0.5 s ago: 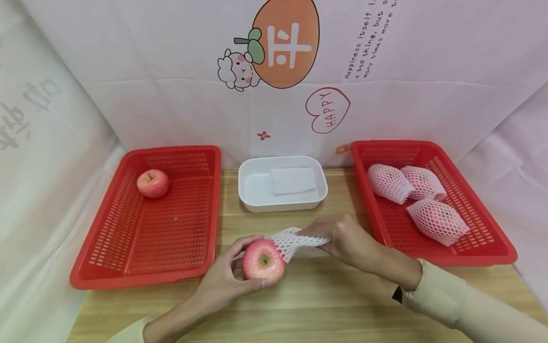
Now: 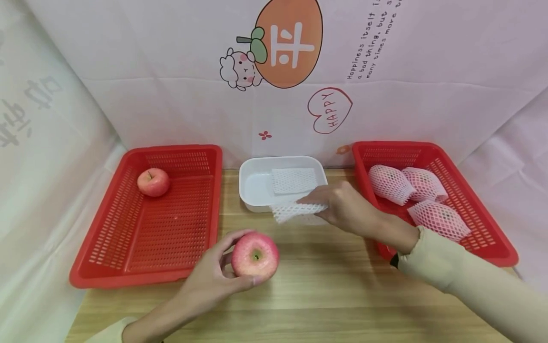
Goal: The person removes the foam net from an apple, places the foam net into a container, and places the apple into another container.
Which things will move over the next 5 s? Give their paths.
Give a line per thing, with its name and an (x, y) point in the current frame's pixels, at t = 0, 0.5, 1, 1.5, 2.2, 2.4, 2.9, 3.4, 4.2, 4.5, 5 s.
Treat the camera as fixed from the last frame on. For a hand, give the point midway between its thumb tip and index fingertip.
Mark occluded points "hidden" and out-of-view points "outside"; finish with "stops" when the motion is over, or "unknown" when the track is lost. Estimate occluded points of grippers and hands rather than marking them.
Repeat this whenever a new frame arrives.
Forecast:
red apple: (255, 256) (232, 225) (218, 195) (202, 165) (190, 167) (191, 170) (198, 173) (200, 173) (199, 176) stops
white foam net: (296, 211) (295, 184) (292, 173) (286, 181) (285, 185) (291, 186) (288, 187) (287, 189) (291, 190) stops
left hand: (264, 254) (241, 222) (225, 190) (207, 160) (197, 160) (198, 164) (204, 168) (212, 168) (207, 172) (204, 174) (202, 173)
right hand: (308, 209) (304, 178) (300, 167) (294, 174) (296, 182) (299, 182) (297, 184) (296, 187) (303, 181) stops

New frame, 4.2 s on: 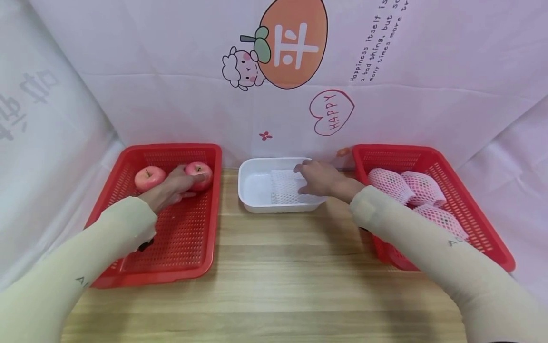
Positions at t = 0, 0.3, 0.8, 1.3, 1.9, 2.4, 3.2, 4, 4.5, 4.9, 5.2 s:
red apple: (441, 218) (441, 218) (441, 218) (441, 218) (441, 218) (441, 218) (441, 218) (441, 218) (449, 231) (446, 229) (444, 228)
white foam net: (441, 218) (441, 218) (441, 218) (441, 218) (441, 218) (441, 218) (441, 218) (441, 218) (450, 233) (446, 231) (443, 230)
left hand: (206, 172) (202, 173) (201, 172) (197, 173) (202, 172) (203, 171) (213, 172) (242, 189) (254, 201) (260, 210) (264, 217)
right hand: (302, 183) (304, 183) (305, 182) (309, 180) (323, 178) (346, 173) (392, 170) (431, 203) (437, 220) (435, 223) (433, 225)

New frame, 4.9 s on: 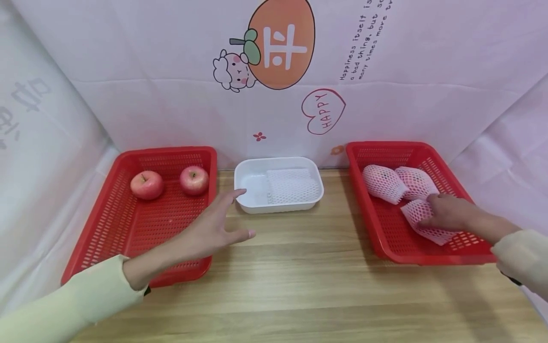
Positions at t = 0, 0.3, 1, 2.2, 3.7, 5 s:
red apple: (430, 219) (429, 219) (427, 220) (418, 200) (319, 235) (293, 256)
white foam net: (427, 220) (425, 220) (424, 220) (414, 199) (314, 234) (287, 257)
left hand: (255, 210) (259, 217) (267, 235) (269, 250) (278, 260) (274, 258)
right hand: (430, 217) (427, 218) (424, 219) (409, 198) (314, 234) (287, 257)

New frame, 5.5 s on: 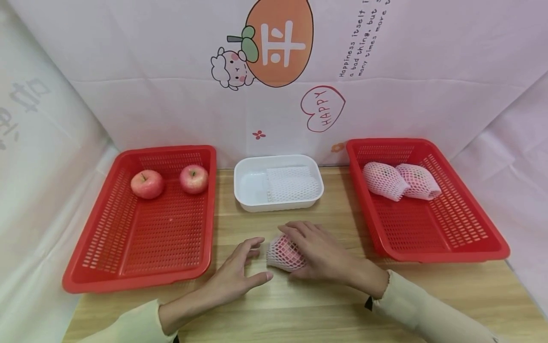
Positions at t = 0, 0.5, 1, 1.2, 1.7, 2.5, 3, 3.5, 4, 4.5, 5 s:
red apple: (291, 252) (293, 250) (292, 250) (293, 249) (294, 245) (294, 244) (291, 249) (287, 252) (279, 255) (276, 253) (271, 251)

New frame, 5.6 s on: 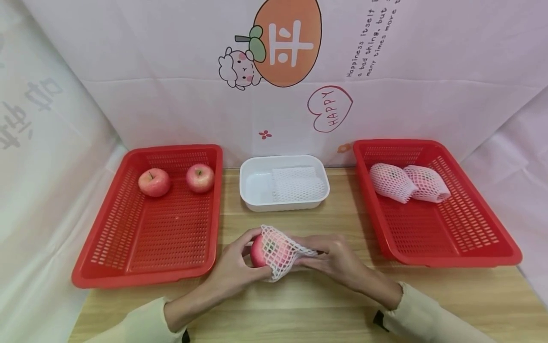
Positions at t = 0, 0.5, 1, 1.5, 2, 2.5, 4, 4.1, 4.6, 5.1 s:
red apple: (270, 251) (265, 252) (262, 255) (260, 254) (236, 236) (209, 216) (186, 203) (188, 203) (194, 201) (197, 199)
white foam net: (285, 252) (287, 251) (298, 244) (307, 209) (299, 173) (289, 160) (292, 166) (291, 167) (292, 173) (294, 172)
left hand: (275, 249) (275, 249) (274, 252) (270, 250) (247, 233) (217, 210) (192, 195) (195, 195) (204, 197) (204, 194)
right hand: (298, 254) (309, 251) (322, 241) (330, 207) (320, 167) (304, 152) (307, 159) (306, 160) (306, 165) (310, 163)

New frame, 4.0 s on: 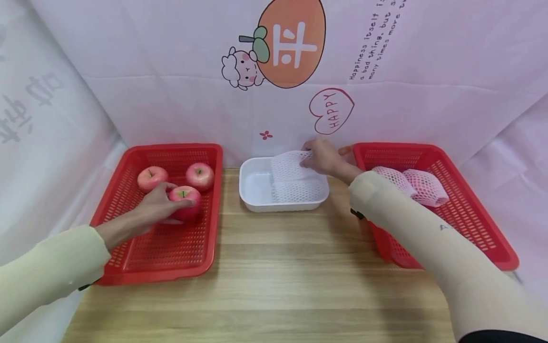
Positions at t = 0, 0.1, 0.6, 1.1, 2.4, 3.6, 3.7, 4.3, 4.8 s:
red apple: (185, 202) (187, 201) (194, 200) (197, 198) (196, 204) stops
left hand: (191, 194) (194, 194) (204, 196) (204, 193) (203, 196) (203, 175) (205, 175) (234, 187) (257, 208)
right hand: (307, 160) (306, 161) (306, 166) (310, 165) (312, 153) (384, 144) (389, 145) (392, 166) (387, 177)

